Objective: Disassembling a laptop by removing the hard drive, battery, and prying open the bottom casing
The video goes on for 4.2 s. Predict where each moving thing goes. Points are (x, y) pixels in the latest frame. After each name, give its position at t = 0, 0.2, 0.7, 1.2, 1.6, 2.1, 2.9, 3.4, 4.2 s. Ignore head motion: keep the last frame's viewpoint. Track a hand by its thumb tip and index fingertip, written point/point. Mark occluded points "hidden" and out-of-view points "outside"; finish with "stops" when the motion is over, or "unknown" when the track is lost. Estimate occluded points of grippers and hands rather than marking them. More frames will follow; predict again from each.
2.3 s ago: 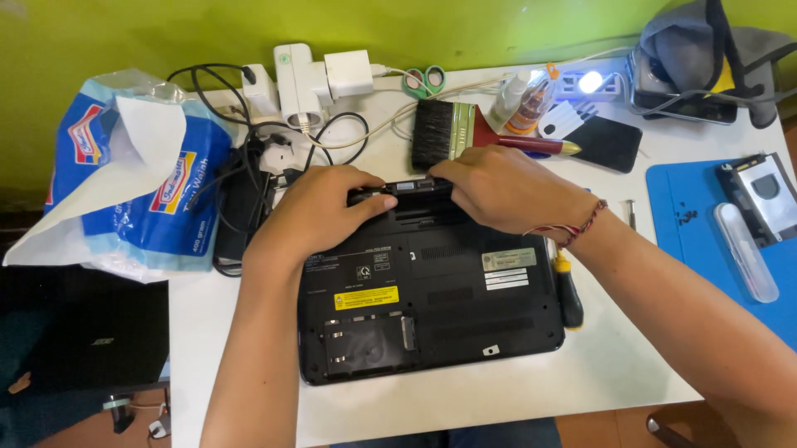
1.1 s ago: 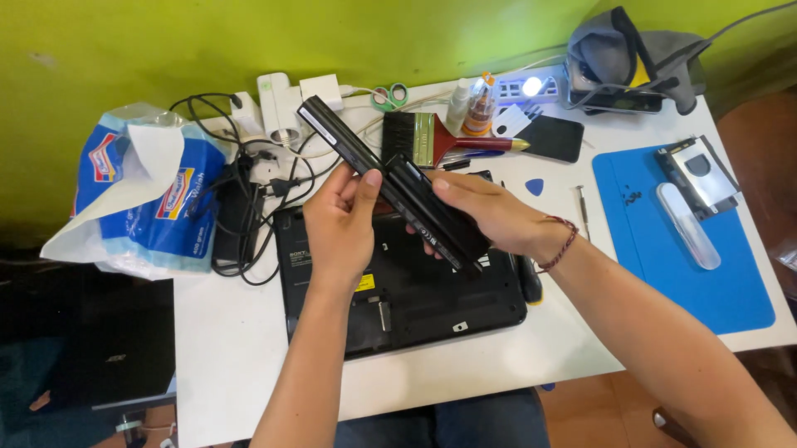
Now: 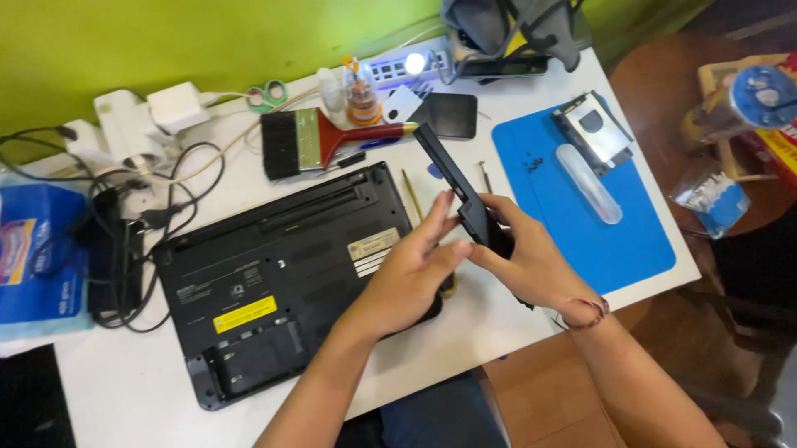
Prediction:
black laptop battery: (476, 214) (550, 218) (585, 178) (567, 175) (566, 172) (591, 174) stops
yellow and black screwdriver: (421, 218) (421, 218) (421, 218) (421, 218) (421, 218) (421, 218) (433, 234) (398, 170) (389, 153)
left hand: (464, 245)/(447, 191) (549, 276)/(529, 218) (586, 258)/(579, 204) (578, 258)/(570, 200) (570, 260)/(571, 198) (484, 207)/(494, 185) (140, 316)/(151, 301) (176, 307)/(160, 289) (205, 308)/(186, 288)
right hand: (458, 246)/(470, 199) (544, 249)/(561, 202) (581, 197)/(606, 157) (571, 190)/(589, 156) (574, 191)/(585, 159) (487, 181)/(483, 176) (425, 249)/(425, 226) (399, 180)/(383, 158) (391, 157)/(389, 143)

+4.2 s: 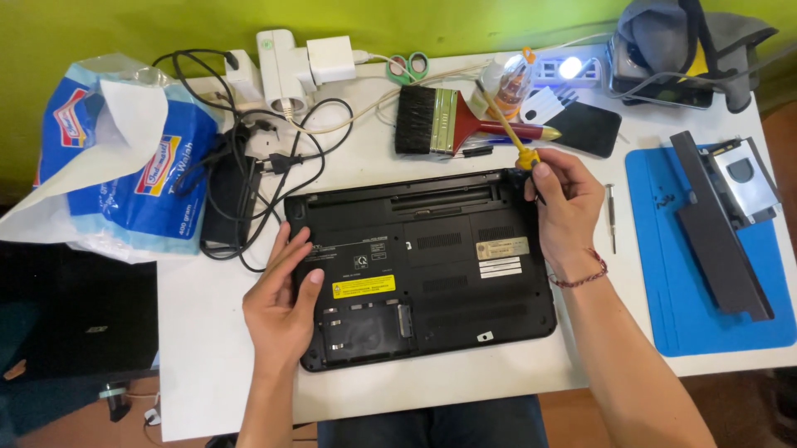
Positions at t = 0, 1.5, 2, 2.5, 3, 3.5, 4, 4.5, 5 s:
yellow and black screwdriver: (527, 157) (429, 149) (427, 148) (425, 151) (406, 156) (404, 155) (396, 151) (405, 157) (403, 151)
left hand: (325, 270)/(312, 246) (397, 218)/(387, 184) (397, 215)/(389, 189) (396, 217)/(388, 192) (396, 218)/(385, 181) stops
right hand: (539, 163)/(539, 148) (432, 137)/(461, 91) (434, 140)/(462, 94) (433, 142)/(458, 96) (430, 153)/(431, 119) (425, 149)/(421, 111) (416, 133)/(410, 95) (408, 142)/(413, 114) (432, 120)/(408, 108)

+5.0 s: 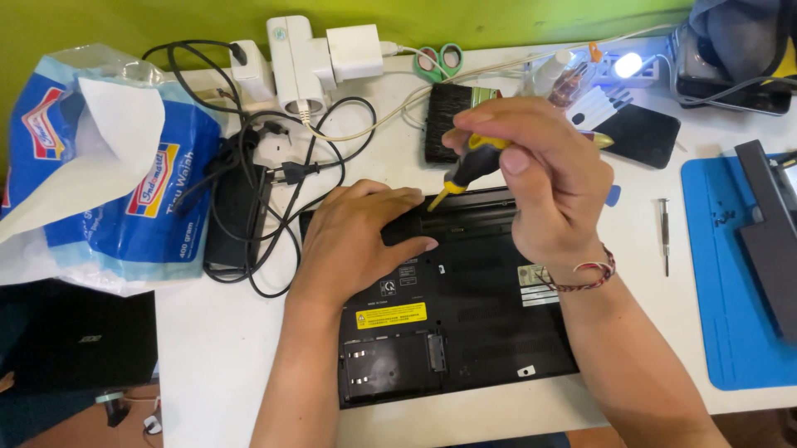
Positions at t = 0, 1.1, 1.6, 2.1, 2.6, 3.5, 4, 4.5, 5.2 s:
right hand: (510, 148)/(473, 129) (442, 199)/(449, 160) (486, 176)/(453, 144) (460, 178)/(463, 155) (489, 180)/(470, 138) (467, 190)/(468, 147) (496, 153)/(477, 103) (462, 168)/(469, 137) (476, 158)/(468, 115)

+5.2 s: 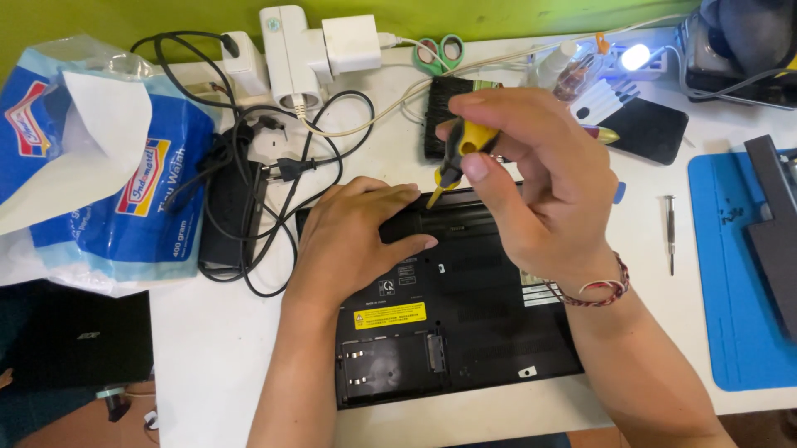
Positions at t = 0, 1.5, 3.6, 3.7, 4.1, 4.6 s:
yellow and black screwdriver: (451, 172) (671, 154) hidden outside (722, 148) (593, 152)
left hand: (432, 242)/(418, 190) (416, 205)/(420, 203) (708, 194)/(713, 192) (664, 202)/(677, 206) (507, 195)/(521, 188) (493, 191)/(511, 181)
right hand: (477, 156)/(469, 111) outside unknown

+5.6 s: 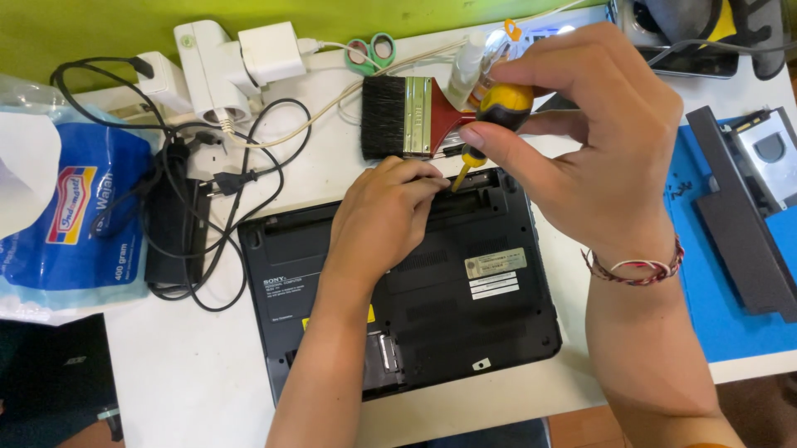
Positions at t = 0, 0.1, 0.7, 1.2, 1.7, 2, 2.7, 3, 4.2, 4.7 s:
right hand: (458, 124)/(503, 73) (457, 125)/(503, 73) (456, 122)/(502, 74) (459, 123)/(501, 75) (459, 147)/(503, 89) (459, 150)/(504, 94) (495, 145)/(475, 107) (505, 128)/(486, 100) (474, 124)/(471, 95) (489, 133)/(458, 99)

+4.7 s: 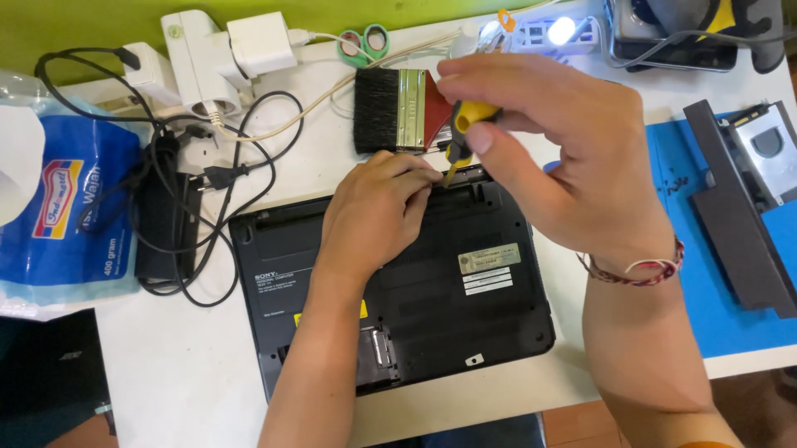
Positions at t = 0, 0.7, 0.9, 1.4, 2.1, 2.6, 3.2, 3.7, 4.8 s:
right hand: (477, 125)/(446, 90) (481, 116)/(470, 65) (467, 117)/(471, 73) (456, 117)/(462, 82) (452, 109)/(456, 67) (500, 96)/(465, 61) (499, 97)/(471, 62) (471, 107)/(468, 61) (477, 97)/(471, 70)

